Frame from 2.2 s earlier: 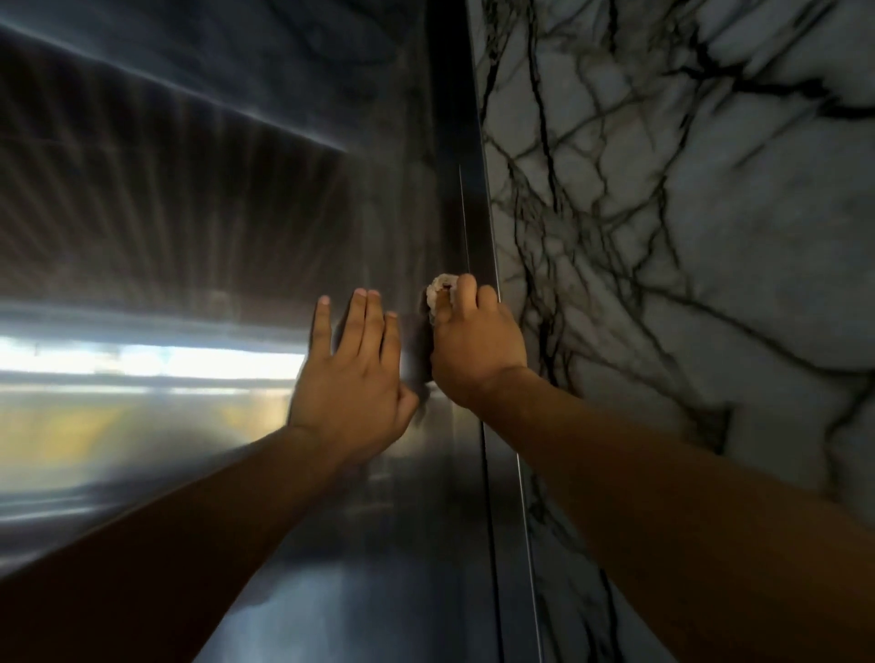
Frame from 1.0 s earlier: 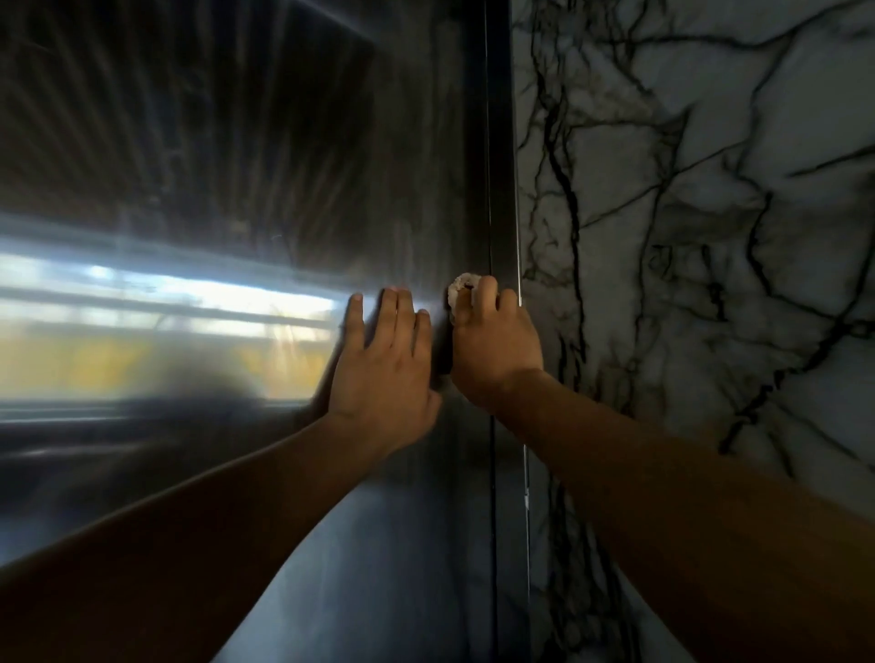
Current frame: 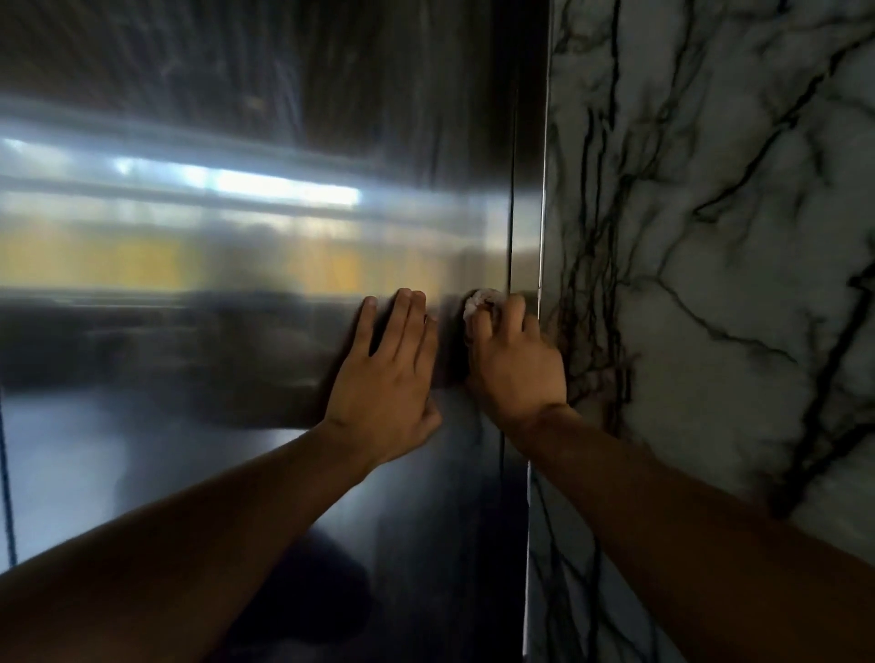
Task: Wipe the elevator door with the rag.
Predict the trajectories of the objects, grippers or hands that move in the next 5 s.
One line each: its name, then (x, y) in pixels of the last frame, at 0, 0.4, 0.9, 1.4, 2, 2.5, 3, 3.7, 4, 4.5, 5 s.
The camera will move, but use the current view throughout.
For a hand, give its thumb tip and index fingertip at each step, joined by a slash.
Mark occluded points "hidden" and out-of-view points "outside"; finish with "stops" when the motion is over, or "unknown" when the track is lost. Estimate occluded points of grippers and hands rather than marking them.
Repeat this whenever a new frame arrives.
crumpled off-white rag: (483, 305) (484, 384) (487, 496) (480, 602) outside outside outside (488, 376) (448, 49) outside outside
left hand: (441, 396)/(428, 307) (444, 497)/(437, 412) (439, 581)/(443, 492) outside/(443, 613) outside outside outside (406, 394)/(424, 309) (375, 66)/outside outside outside
right hand: (490, 350)/(493, 322) (483, 431)/(490, 407) (485, 527)/(484, 497) (484, 642)/(483, 606) outside outside outside (480, 423)/(498, 356) (435, 93)/(455, 29) outside outside

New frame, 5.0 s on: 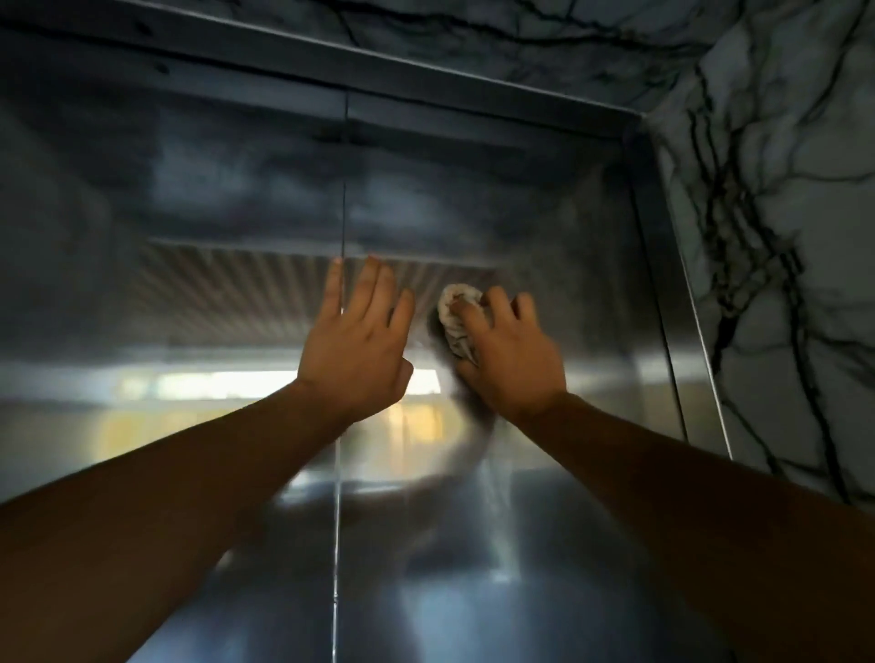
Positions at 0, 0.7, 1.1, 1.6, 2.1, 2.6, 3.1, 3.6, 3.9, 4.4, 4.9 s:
crumpled off-white rag: (461, 314) (377, 154) (354, 96) (336, 87) (328, 100) (325, 125) (324, 161) (322, 191) (361, 200) (361, 246) (366, 317)
left hand: (396, 361)/(394, 293) (318, 201)/(290, 132) (311, 156)/(281, 94) (300, 136)/(268, 105) (297, 151)/(268, 116) (303, 188)/(276, 149) (301, 212)/(269, 161) (308, 231)/(273, 180) (311, 251)/(275, 194) (304, 296)/(278, 232) (276, 396)/(259, 338)
right hand: (458, 362)/(463, 309) (363, 186)/(357, 137) (350, 134)/(339, 72) (332, 111)/(323, 80) (313, 113)/(328, 99) (308, 130)/(330, 125) (326, 178)/(327, 156) (320, 196)/(339, 177) (321, 208)/(338, 187) (322, 252)/(334, 226) (329, 338)/(332, 307)

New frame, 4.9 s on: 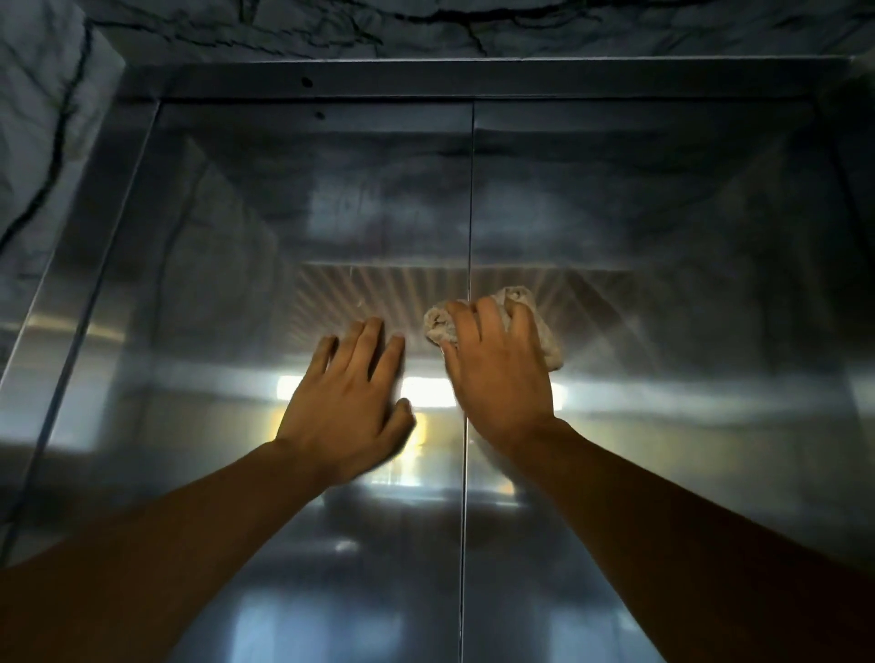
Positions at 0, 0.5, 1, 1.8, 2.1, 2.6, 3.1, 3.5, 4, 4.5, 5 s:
crumpled off-white rag: (492, 321) (492, 400) (497, 507) outside outside outside outside outside outside outside outside
left hand: (407, 397)/(392, 342) (394, 495)/(379, 424) (394, 612)/(384, 515) outside outside outside outside outside unknown
right hand: (455, 343)/(458, 311) (467, 438)/(458, 391) (465, 547)/(450, 486) outside outside outside outside outside outside outside outside

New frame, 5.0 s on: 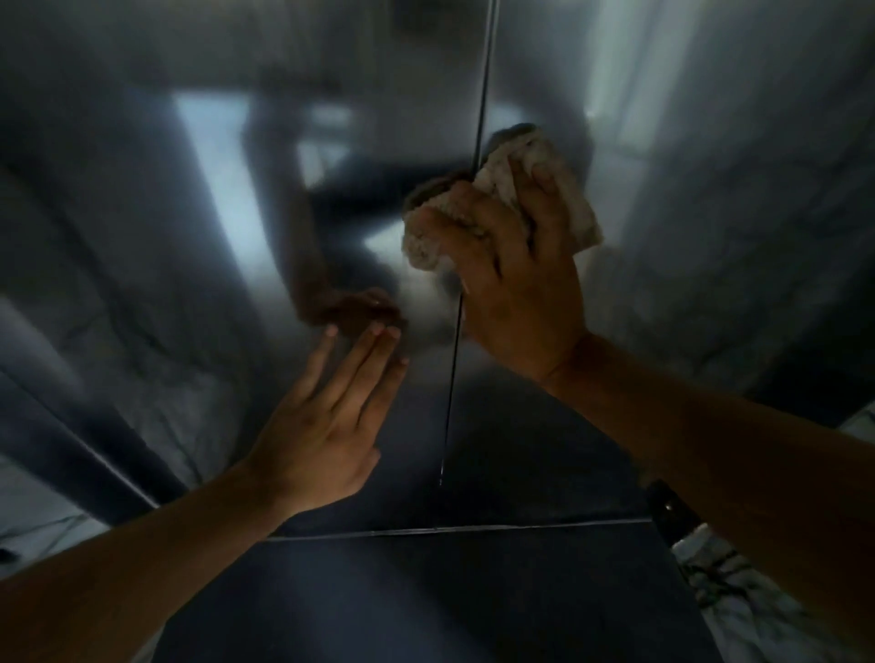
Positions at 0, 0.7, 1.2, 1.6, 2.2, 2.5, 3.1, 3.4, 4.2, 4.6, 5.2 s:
crumpled off-white rag: (502, 204) (477, 338) (467, 399) (459, 437) (471, 502) (524, 562) (615, 221) hidden hidden hidden hidden
left hand: (367, 440)/(391, 349) (384, 478)/(395, 398) (389, 505)/(402, 437) (392, 526)/(403, 468) (392, 584)/(396, 525) (381, 637)/(387, 549) (408, 270)/(434, 114) unknown
right hand: (464, 238)/(437, 202) (454, 358)/(428, 337) (441, 415)/(423, 407) (435, 459)/(420, 450) (449, 535)/(452, 535) (493, 586)/(484, 578) (655, 248)/(613, 188) unknown

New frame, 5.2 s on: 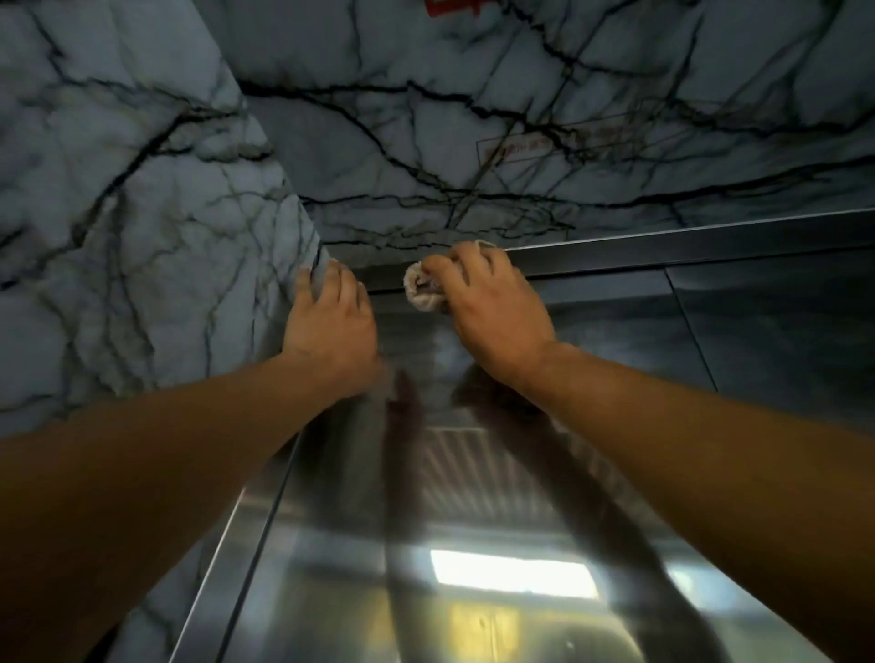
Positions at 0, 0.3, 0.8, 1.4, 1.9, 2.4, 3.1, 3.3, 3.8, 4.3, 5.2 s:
crumpled off-white rag: (435, 282) (379, 255) (403, 284) (489, 284) (641, 269) (843, 251) outside outside outside outside hidden
left hand: (386, 343)/(356, 272) (321, 335)/(311, 276) (349, 333)/(332, 275) (420, 330)/(390, 310) (599, 311)/(563, 301) (826, 298)/(756, 282) outside outside outside/(792, 198) (865, 180)/(718, 115) unknown
right hand: (463, 309)/(441, 268) (396, 270)/(372, 237) (354, 301)/(359, 291) (478, 296)/(473, 277) (654, 283)/(629, 255) outside/(829, 234) outside outside outside outside unknown

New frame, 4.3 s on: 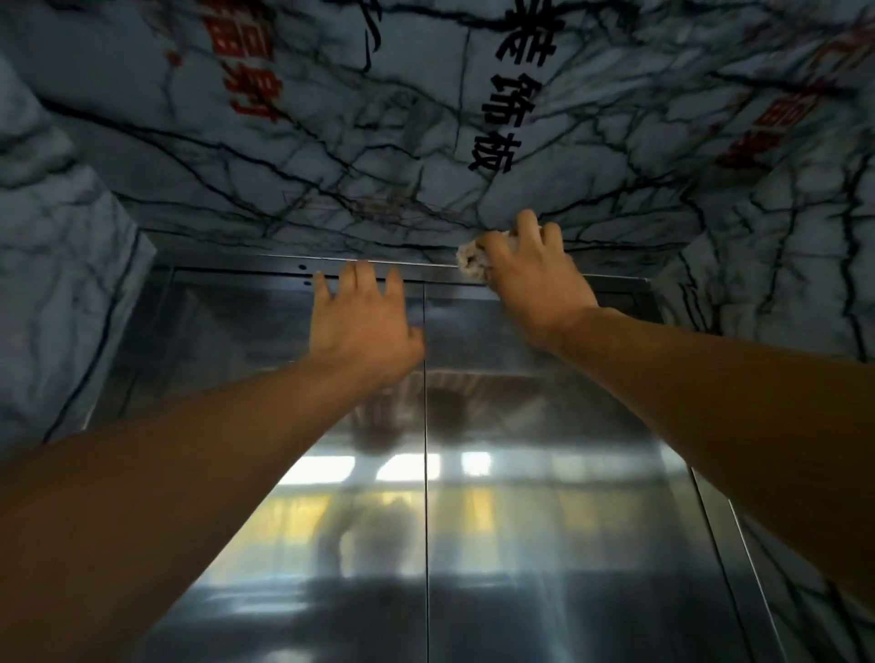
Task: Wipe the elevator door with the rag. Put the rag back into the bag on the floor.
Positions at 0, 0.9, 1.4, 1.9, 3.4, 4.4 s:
crumpled off-white rag: (481, 257) (621, 436) outside hidden hidden hidden
left hand: (421, 323)/(390, 265) (542, 464)/(442, 307) outside/(689, 268) unknown
right hand: (513, 279)/(501, 247) (677, 481)/(605, 361) outside unknown

